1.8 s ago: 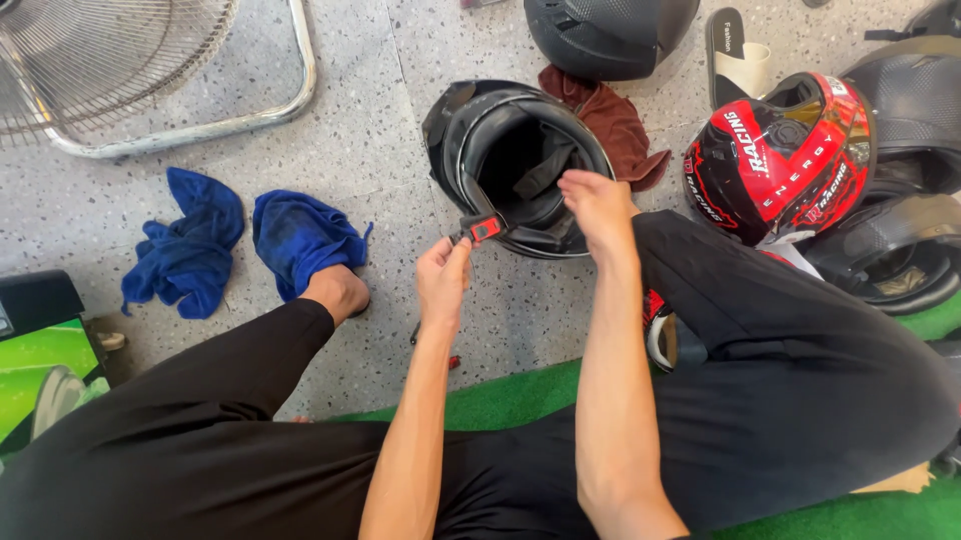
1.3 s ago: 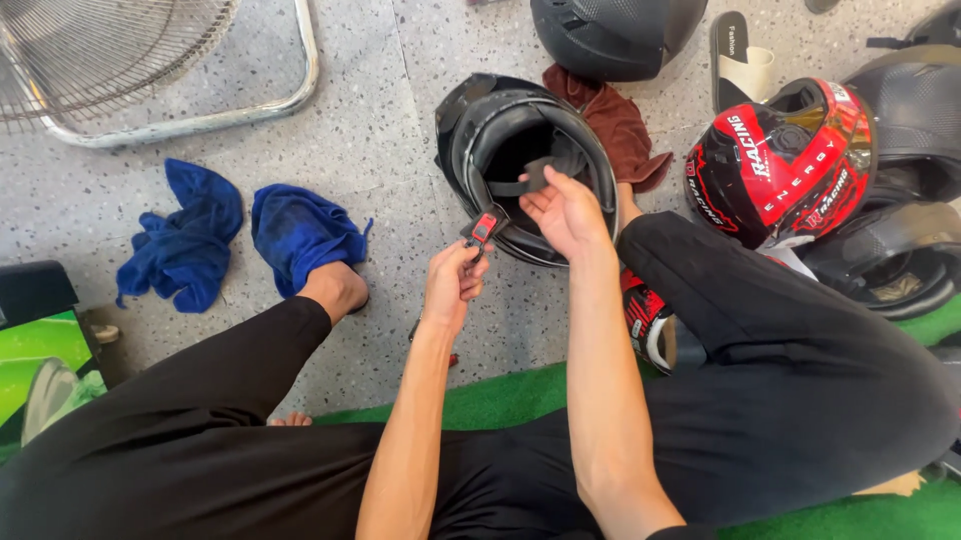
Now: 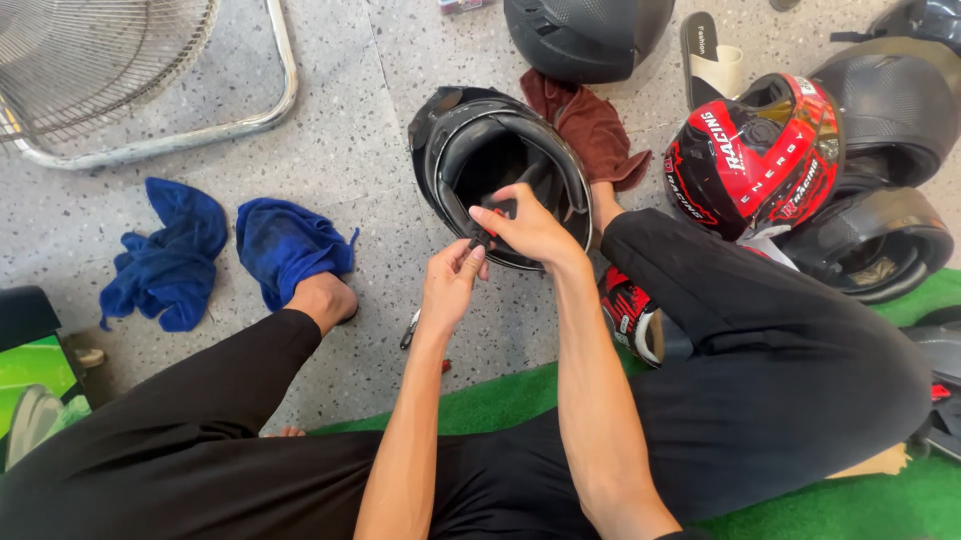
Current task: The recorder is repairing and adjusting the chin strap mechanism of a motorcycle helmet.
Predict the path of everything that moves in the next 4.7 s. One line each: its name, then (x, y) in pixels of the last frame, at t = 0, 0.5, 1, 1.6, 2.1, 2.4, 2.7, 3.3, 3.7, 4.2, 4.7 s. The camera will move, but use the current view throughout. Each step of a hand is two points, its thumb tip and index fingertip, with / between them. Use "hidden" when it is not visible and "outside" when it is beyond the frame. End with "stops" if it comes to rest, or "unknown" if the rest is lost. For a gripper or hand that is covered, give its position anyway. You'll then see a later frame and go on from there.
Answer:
glossy black motorcycle helmet: (500, 174) (498, 169) (498, 167) (502, 170) (510, 175) (509, 177) (495, 167) (496, 174) (488, 205) (491, 200) (496, 201)
red and black strap buckle: (483, 231) (482, 214) (481, 209) (485, 212) (484, 216) (487, 221) (483, 215) (481, 232) (478, 233) stops
black ratchet buckle tongue: hidden (466, 238) (466, 232) (468, 241) (463, 234) (469, 239) (463, 233) (458, 247) (455, 256) stops
left hand: (485, 249)/(493, 248) (471, 244)/(483, 240) (470, 242)/(478, 246) (478, 246)/(474, 235) (468, 238)/(467, 250) (472, 239)/(460, 272) (466, 236)/(454, 269) (474, 248)/(467, 276) (469, 242)/(463, 258) (471, 248)/(467, 256) (470, 251)/(466, 262)
right hand: (480, 212)/(505, 193) (480, 232)/(470, 200) (485, 219)/(473, 199) (489, 215)/(487, 200) (489, 220)/(497, 210) (495, 210)/(497, 208) (482, 224)/(491, 211) (490, 218)/(490, 217) (468, 235)/(489, 222) (474, 240)/(483, 227) (471, 240)/(483, 232)

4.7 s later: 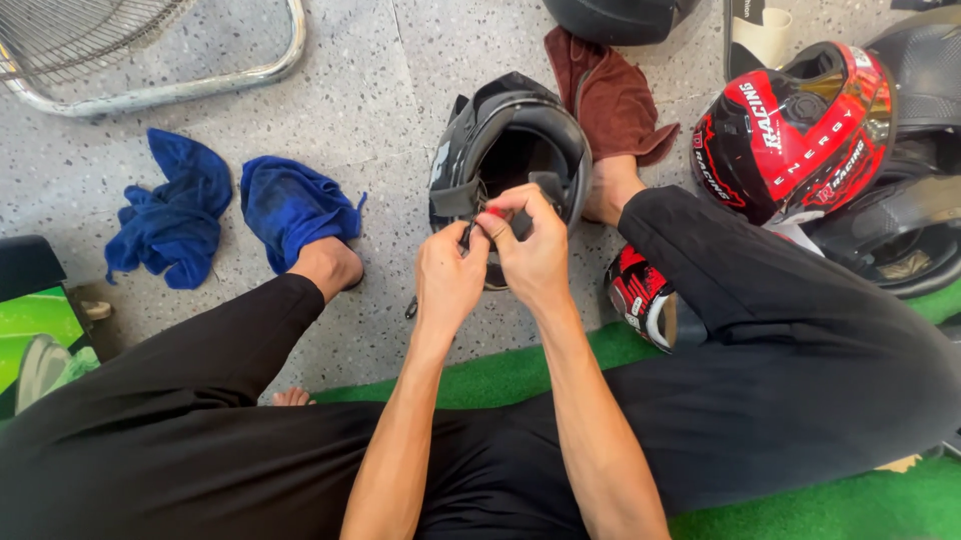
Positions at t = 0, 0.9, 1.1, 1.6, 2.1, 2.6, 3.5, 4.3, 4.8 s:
glossy black motorcycle helmet: (510, 172) (514, 183) (517, 177) (529, 182) (529, 176) (530, 168) (523, 168) (532, 209) (528, 226)
red and black strap buckle: (494, 214) (507, 206) (514, 210) (505, 219) (505, 233) (503, 236) (514, 238) (528, 289) (535, 280)
black ratchet buckle tongue: (467, 237) (481, 233) (490, 234) (480, 236) (485, 242) (486, 244) (489, 249) (504, 297) (501, 294)
left hand: (481, 226)/(476, 237) (497, 228)/(489, 239) (502, 229)/(491, 248) (490, 234)/(500, 240) (495, 245)/(502, 242) (496, 235)/(500, 239) (505, 239)/(493, 254) (512, 299)/(502, 301) (511, 295)/(515, 303)
right hand: (481, 214)/(495, 207) (500, 215)/(500, 206) (506, 212)/(516, 209) (519, 214)/(508, 218) (504, 249)/(515, 238) (504, 243)/(514, 245) (510, 246)/(503, 218) (523, 288)/(538, 283) (526, 286)/(534, 269)

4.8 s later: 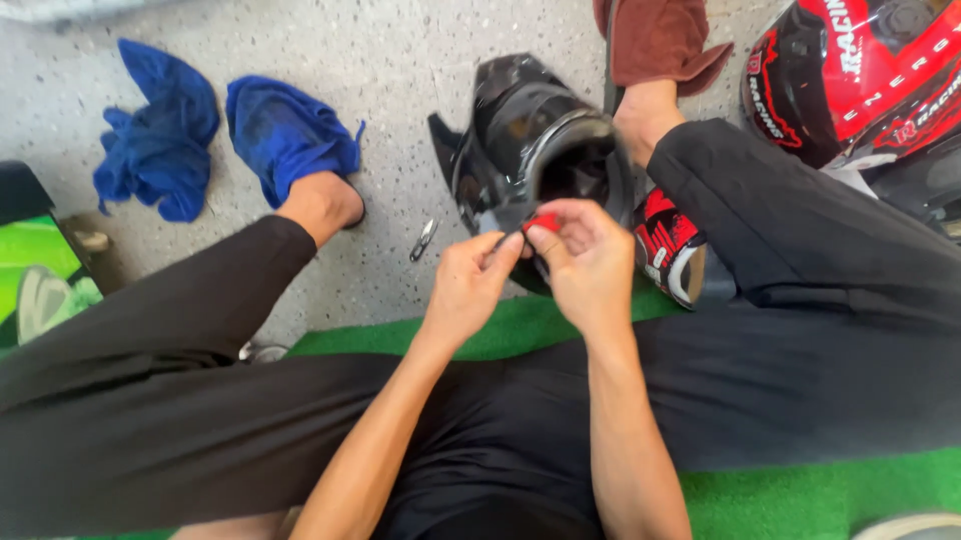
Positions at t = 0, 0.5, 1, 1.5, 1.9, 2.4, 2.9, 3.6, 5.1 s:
glossy black motorcycle helmet: (538, 162) (533, 179) (529, 173) (517, 169) (521, 160) (505, 153) (493, 158) (496, 158) (528, 169)
red and black strap buckle: (542, 225) (564, 194) (549, 189) (521, 194) (512, 210) (524, 225) (523, 234) (517, 232) (513, 223)
left hand: (514, 241)/(519, 251) (441, 165)/(457, 156) (409, 165)/(398, 141) (507, 178)/(499, 188) (497, 218)/(504, 247) (504, 241)/(491, 249) (503, 248)/(500, 245) (509, 259)/(500, 268) (492, 211)/(505, 211)
right hand: (532, 231)/(542, 212) (581, 185)/(571, 181) (567, 177)/(557, 173) (539, 192)/(535, 182) (523, 195)/(519, 177) (513, 229)/(529, 217) (514, 235)/(529, 230) (512, 232)/(525, 224) (527, 225)/(527, 212)

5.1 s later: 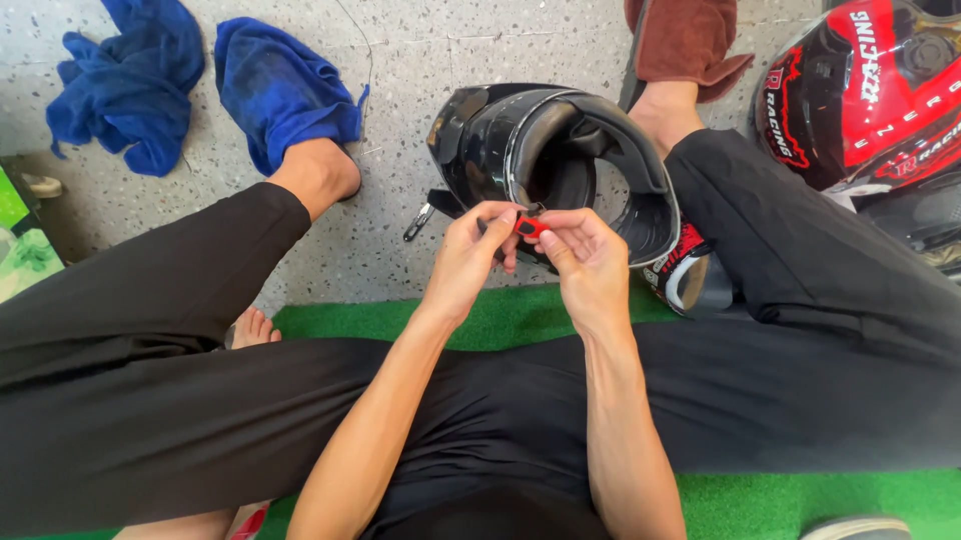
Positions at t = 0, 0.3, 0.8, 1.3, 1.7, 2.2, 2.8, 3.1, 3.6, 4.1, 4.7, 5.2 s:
glossy black motorcycle helmet: (551, 174) (543, 175) (536, 177) (540, 181) (541, 176) (531, 172) (535, 182) (545, 183) (541, 179) stops
red and black strap buckle: (529, 228) (522, 233) (525, 237) (528, 241) (516, 229) (512, 207) (516, 221) (521, 226) (519, 233) (514, 235) (493, 226) (497, 239)
black ratchet buckle tongue: hidden hidden hidden hidden hidden (478, 252) (462, 208) (497, 226) (489, 224) (494, 232) hidden hidden
left hand: (510, 214)/(521, 214) (508, 211)/(516, 228) (523, 231)/(518, 235) (514, 230)/(520, 229) (500, 221)/(512, 222) (470, 209)/(520, 209) (469, 219)/(473, 204) (499, 250)/(484, 254) (490, 239)/(485, 239) (492, 220)/(490, 229) (478, 233)/(480, 222) (480, 243)/(487, 228)
right hand: (543, 232)/(544, 218) (534, 239)/(536, 230) (534, 248)/(537, 231) (554, 238)/(567, 231) (535, 239)/(544, 205) (532, 212)/(530, 202) (531, 217)/(532, 206) (531, 218)/(519, 213) (501, 253)/(506, 221) (509, 242)/(514, 216) (509, 245)/(520, 208) (514, 236)/(512, 224)

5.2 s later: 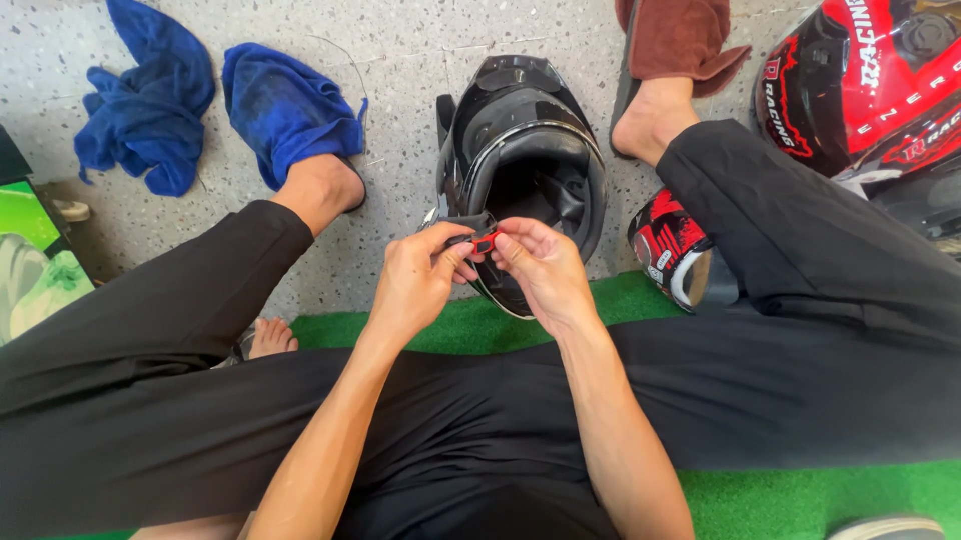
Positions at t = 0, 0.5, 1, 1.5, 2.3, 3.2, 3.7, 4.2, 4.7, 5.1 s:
glossy black motorcycle helmet: (522, 174) (524, 174) (520, 176) (528, 174) (488, 190) (523, 84) (507, 105) (496, 107) (487, 86) (495, 87)
red and black strap buckle: (485, 241) (487, 238) (488, 252) (487, 257) (505, 225) hidden hidden hidden hidden hidden
black ratchet buckle tongue: hidden hidden (463, 254) (462, 264) (431, 225) (421, 110) (384, 127) (413, 139) (468, 150) (464, 156)
left hand: (467, 246)/(474, 231) (472, 238)/(476, 228) (466, 258)/(462, 262) (470, 270)/(465, 273) (434, 242)/(433, 238) (420, 131)/(422, 129) (389, 140)/(391, 131) (422, 142)/(441, 140) (462, 156)/(471, 159) (459, 160)/(466, 162)
right hand: (502, 238)/(501, 227) (499, 246)/(514, 235) (500, 242)/(514, 236) (497, 244)/(501, 229) (524, 218)/(540, 215) (548, 112)/(546, 100) (515, 160)/(519, 123) (529, 123)/(520, 117) (514, 158)/(501, 157) (526, 172)/(525, 166)

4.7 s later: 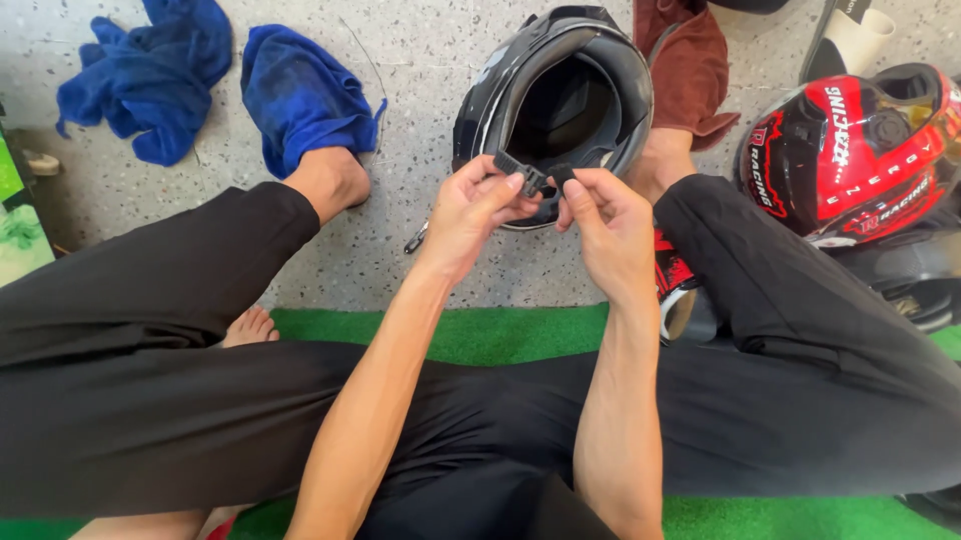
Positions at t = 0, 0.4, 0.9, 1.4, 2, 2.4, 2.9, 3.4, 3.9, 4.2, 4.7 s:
glossy black motorcycle helmet: (554, 114) (556, 116) (563, 120) (565, 120) (566, 121) (565, 120) (567, 122) (567, 122) (569, 124) (564, 125) (568, 145)
black ratchet buckle tongue: (518, 170) (515, 175) (527, 184) (536, 190) (539, 193) (541, 199) (541, 198) (525, 191) (537, 200) (539, 210) (484, 287)
left hand: (512, 175)/(517, 178) (511, 178)/(514, 181) (527, 188)/(534, 187) (531, 188)/(545, 192) (530, 192)/(539, 173) (532, 193)/(540, 181) (536, 197)/(549, 178) (519, 189)/(519, 174) (548, 210)/(553, 191) (556, 224)/(557, 198) (479, 278)/(493, 278)
right hand: (568, 184)/(553, 181) (573, 198)/(570, 193) (572, 206)/(568, 201) (573, 205)/(568, 204) (567, 208)/(561, 202) (564, 215)/(555, 209) (561, 216)/(551, 212) (570, 210)/(567, 198) (563, 217)/(571, 205) (567, 217)/(570, 207) (602, 209)/(613, 198)

